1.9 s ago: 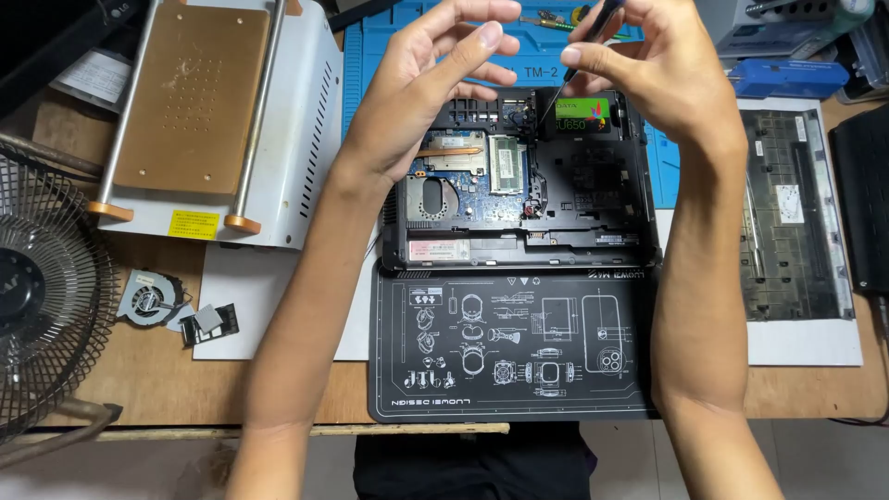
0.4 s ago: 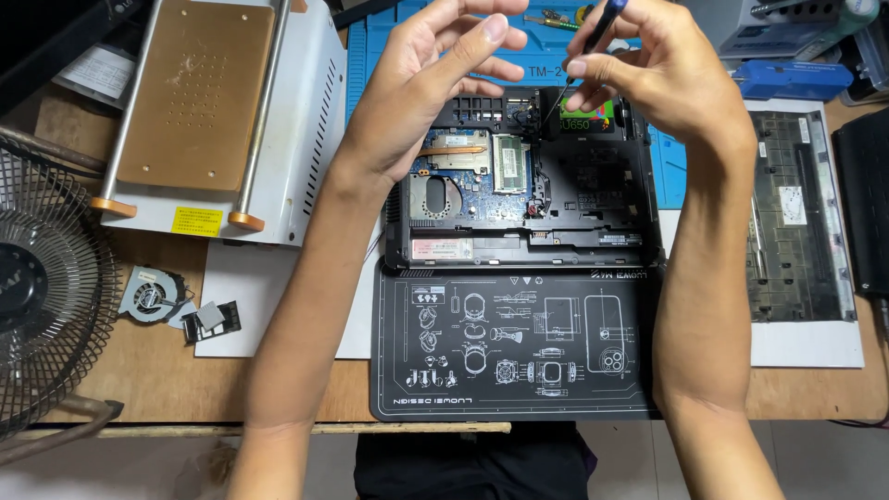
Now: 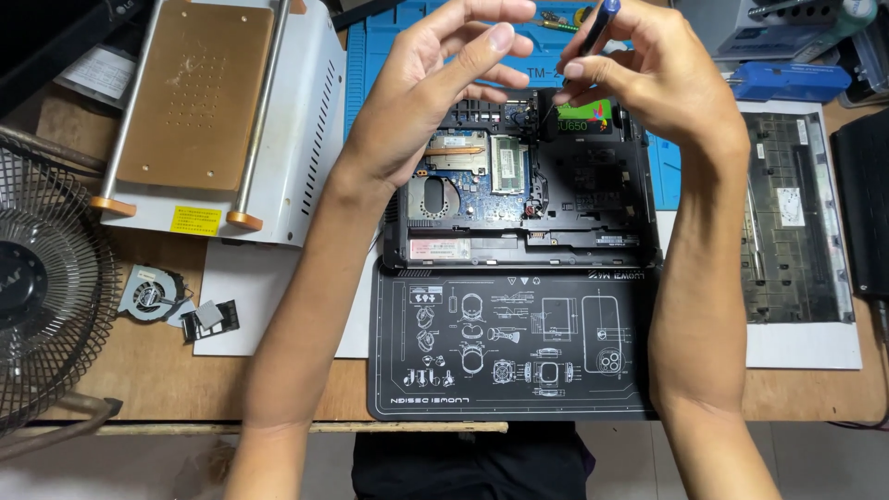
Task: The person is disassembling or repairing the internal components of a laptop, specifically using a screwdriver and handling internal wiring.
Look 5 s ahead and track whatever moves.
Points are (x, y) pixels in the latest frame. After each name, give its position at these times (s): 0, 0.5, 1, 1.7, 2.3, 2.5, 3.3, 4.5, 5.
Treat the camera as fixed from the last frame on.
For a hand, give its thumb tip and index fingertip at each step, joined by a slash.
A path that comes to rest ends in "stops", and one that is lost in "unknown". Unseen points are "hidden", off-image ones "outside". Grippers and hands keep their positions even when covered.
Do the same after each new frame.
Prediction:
black laptop with exposed internals: (517, 181) (517, 181) (517, 181) (525, 176) (502, 223) (517, 256) (530, 194) (549, 181) (543, 181)
black screwdriver with blue cap: (581, 57) (615, 18) (596, 75) (610, 76) (700, 29) (699, 32) (696, 42) (672, 67) (669, 71)
left hand: (503, 36)/(529, 14) (592, 171)/(613, 167) (540, 290)/(546, 275) (558, 251)/(496, 270) (474, 280)/(454, 275) (431, 255)/(434, 243) (510, 108)/(499, 114) (510, 103)/(506, 110) (507, 96)/(506, 113)
right hand: (565, 66)/(569, 55) (602, 24)/(609, 41) (583, 88)/(591, 93) (597, 89)/(587, 90) (678, 29)/(658, 22) (687, 16)/(688, 39) (679, 51)/(661, 72) (659, 83)/(687, 116) (658, 88)/(689, 115)

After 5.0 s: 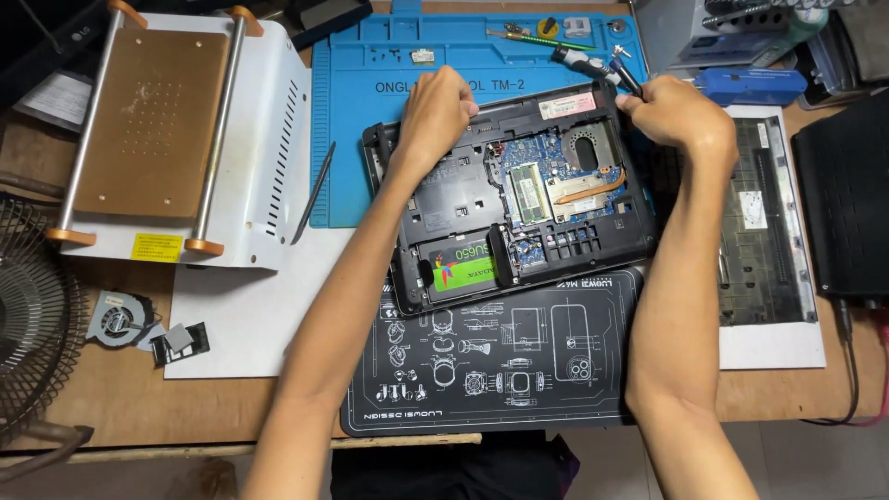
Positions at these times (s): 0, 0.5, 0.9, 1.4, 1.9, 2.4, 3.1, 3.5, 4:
black screwdriver with blue cap: (631, 81) (636, 74) (610, 27) (538, 23) (557, 13) (564, 16) (554, 24) (576, 17) (578, 20)
left hand: (473, 109)/(472, 126) (485, 123)/(480, 107) (466, 142)/(466, 108) (475, 108)/(486, 79) (465, 90)/(481, 82) (480, 86)/(472, 70) (480, 87)/(472, 85) (489, 91)/(476, 84) (492, 79)/(479, 88)
right hand: (621, 97)/(652, 124) (627, 90)/(653, 122) (613, 34)/(608, 49) outside outside outside outside outside outside

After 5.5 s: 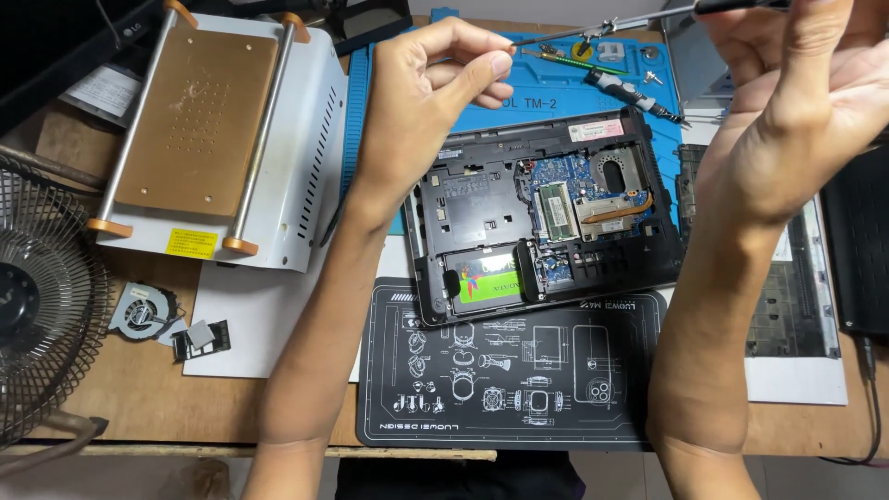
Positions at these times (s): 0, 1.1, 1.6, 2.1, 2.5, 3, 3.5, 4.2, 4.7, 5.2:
black screwdriver with blue cap: (688, 10) (646, 29) (630, 43) (615, 57) (442, 118) (405, 143) (393, 130) (393, 113) (400, 108) (428, 95)
left hand: (507, 60)/(510, 59) (503, 59)/(511, 65) (535, 100)/(531, 79) (464, 39)/(475, 43) (357, 16)/(338, 14) (348, 26)/(332, 52) (349, 6)/(339, 29) (394, 6)/(425, 6) (409, 8)/(433, 17) (416, 11)/(437, 18)

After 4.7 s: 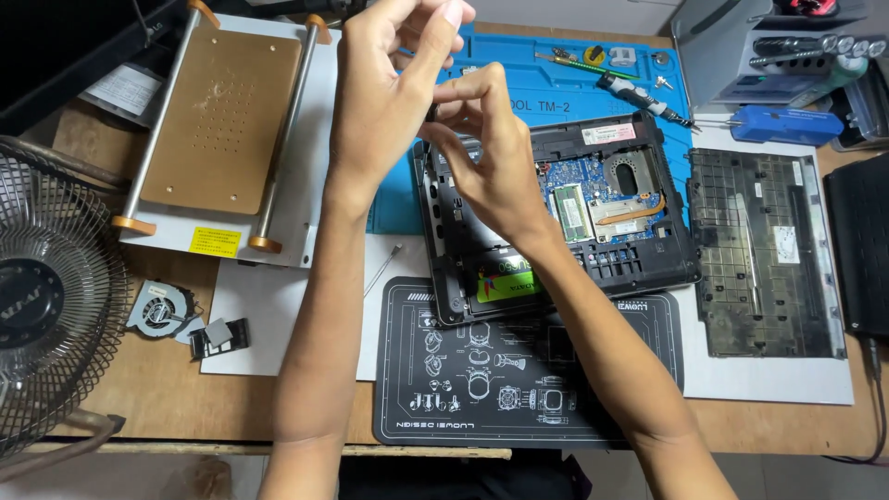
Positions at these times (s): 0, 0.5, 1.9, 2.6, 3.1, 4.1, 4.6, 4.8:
black screwdriver with blue cap: (432, 110) (459, 97) (584, 35) (632, 19) (615, 21) (501, 109) (436, 158) (433, 159)
left hand: (452, 13)/(471, 21) (458, 15)/(475, 22) (493, 70)/(496, 77) (475, 45)/(475, 62) (502, 49)/(497, 62) (459, 99)/(459, 85) (422, 195)/(427, 194) (422, 195)/(427, 194)
right hand: (423, 127)/(442, 102) (459, 90)/(485, 50) (644, 7)/outside (769, 5)/outside (793, 15)/outside (497, 107)/(510, 76) (427, 173)/(440, 150) (425, 174)/(440, 152)

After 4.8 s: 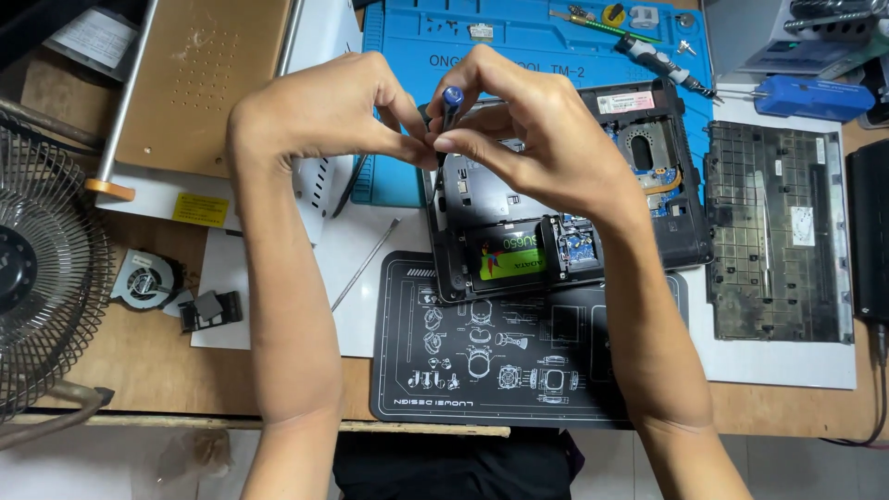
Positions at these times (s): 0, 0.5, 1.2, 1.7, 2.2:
left hand: (429, 165)/(434, 164) (438, 175)/(442, 174) (459, 177)/(460, 174) (450, 178)/(457, 179) (447, 181)/(443, 180)
right hand: (436, 140)/(453, 115) (430, 152)/(472, 125) (432, 141)/(451, 99) (436, 148)/(443, 131) (440, 152)/(452, 147)

